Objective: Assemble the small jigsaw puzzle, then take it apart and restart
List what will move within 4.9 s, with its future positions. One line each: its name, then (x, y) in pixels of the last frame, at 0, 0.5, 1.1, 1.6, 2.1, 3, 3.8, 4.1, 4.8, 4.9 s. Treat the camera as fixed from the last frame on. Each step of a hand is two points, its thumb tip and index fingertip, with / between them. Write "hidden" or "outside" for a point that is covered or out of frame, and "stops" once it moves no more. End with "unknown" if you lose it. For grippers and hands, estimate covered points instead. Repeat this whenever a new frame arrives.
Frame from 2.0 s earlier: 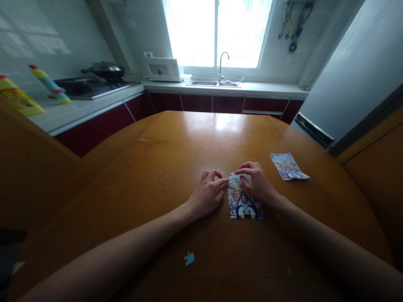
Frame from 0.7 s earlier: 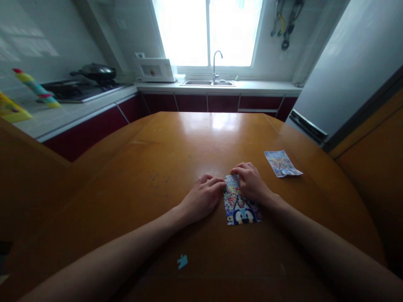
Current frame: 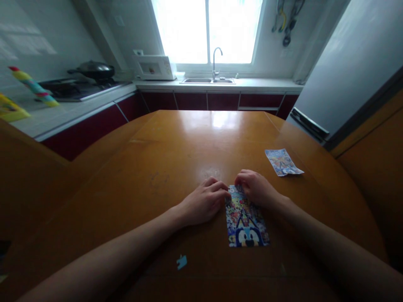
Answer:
single light blue jigsaw piece: (182, 262) (182, 262) (182, 265) (215, 194) (230, 184) (228, 187) hidden hidden hidden hidden
left hand: (219, 200)/(232, 200) (210, 185)/(222, 181) (206, 180)/(216, 176) (208, 183)/(217, 177) (214, 187)/(222, 189) (216, 189)/(221, 194) (218, 192)/(228, 189) (219, 193)/(230, 190) (227, 197)/(235, 187) (237, 212)/(246, 196)
right hand: (243, 183)/(237, 188) (236, 187)/(234, 185) (184, 267)/(189, 267) (219, 198)/(213, 199) (233, 182)/(230, 183) (230, 185)/(228, 187) (239, 178)/(231, 180) (241, 177)/(234, 182) (284, 152)/(277, 145) (281, 158)/(275, 149)

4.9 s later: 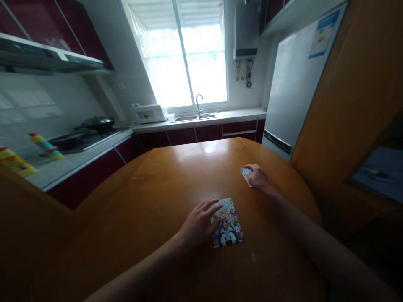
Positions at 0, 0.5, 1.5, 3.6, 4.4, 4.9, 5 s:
small cartoon jigsaw puzzle: (227, 223) (230, 208) (251, 175) stops
puzzle reference picture sheet: (247, 175) (260, 174) (273, 172) stops
left hand: (218, 219)/(224, 206) (233, 222)/(237, 204) (236, 177)/(235, 167) unknown
right hand: (249, 173)/(246, 167) (251, 188)/(251, 180) (253, 173)/(252, 167) unknown

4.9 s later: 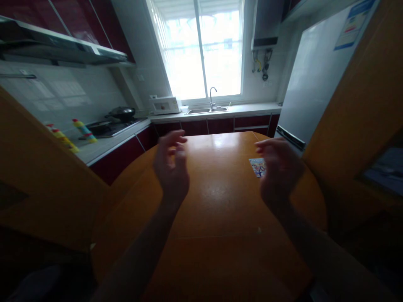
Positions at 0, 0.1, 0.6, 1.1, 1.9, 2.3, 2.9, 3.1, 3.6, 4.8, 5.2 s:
small cartoon jigsaw puzzle: (258, 168) (258, 168) (258, 168) (258, 168) (258, 168) (258, 168) (258, 168) (258, 168) (260, 168) (201, 204) (209, 208)
puzzle reference picture sheet: (282, 164) (282, 164) (282, 164) (282, 164) (282, 164) (282, 164) (282, 164) (282, 164) (282, 163) (225, 173) (225, 173)
left hand: (187, 150)/(186, 139) (206, 162)/(205, 152) (215, 187)/(214, 178) (212, 190)/(213, 179) (214, 191)/(214, 182) (213, 191)/(214, 181) (212, 193)/(215, 181) (212, 192)/(215, 182) (211, 191)/(217, 183) (199, 194)/(198, 188) (204, 185)/(207, 186)
right hand: (266, 153)/(252, 149) (234, 161)/(229, 159) (218, 185)/(219, 175) (220, 186)/(219, 177) (220, 186)/(220, 177) (221, 188)/(220, 178) (221, 186)/(220, 177) (228, 176)/(227, 169) (266, 161)/(268, 158) (211, 182)/(207, 176) (209, 184)/(206, 188)

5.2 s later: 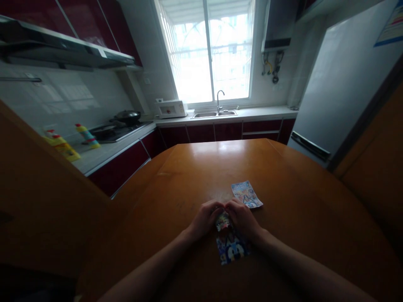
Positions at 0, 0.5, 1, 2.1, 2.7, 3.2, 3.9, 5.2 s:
left hand: (222, 209)/(225, 210) (222, 210)/(222, 206) (222, 208)/(221, 205) (219, 207)/(224, 203) (224, 213)/(224, 212) (226, 214)/(225, 208) (222, 208)/(224, 208) (208, 205)/(216, 204)
right hand: (228, 208)/(224, 213) (228, 207)/(224, 209) (226, 212)/(221, 205) (232, 203)/(225, 201) (231, 215)/(230, 211) (230, 212)/(225, 210) (231, 206)/(227, 208) (236, 215)/(236, 217)

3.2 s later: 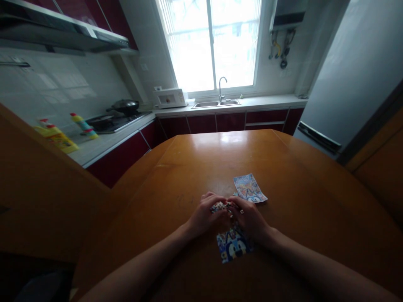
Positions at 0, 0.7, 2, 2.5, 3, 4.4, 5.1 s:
left hand: (227, 210)/(226, 203) (223, 203)/(225, 203) (208, 199)/(216, 199) (218, 205)/(224, 204) (220, 205)/(221, 206) (229, 213)/(233, 208) (230, 212)/(232, 212)
right hand: (231, 208)/(226, 206) (232, 202)/(228, 204) (238, 211)/(237, 212) (238, 197)/(237, 196) (239, 196)/(236, 192) (249, 205)/(245, 207) (247, 208)/(243, 208)

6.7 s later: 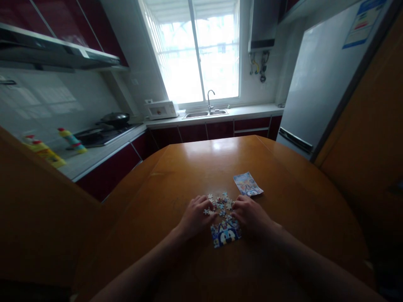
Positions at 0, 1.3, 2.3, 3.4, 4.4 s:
left hand: (216, 216)/(213, 212) (220, 217)/(224, 217) (213, 207)/(218, 209) (214, 206)/(217, 205) (222, 212)/(223, 208)
right hand: (234, 214)/(233, 214) (236, 216)/(232, 219) (238, 203)/(233, 203) (236, 199)/(234, 200) (224, 212)/(223, 213)

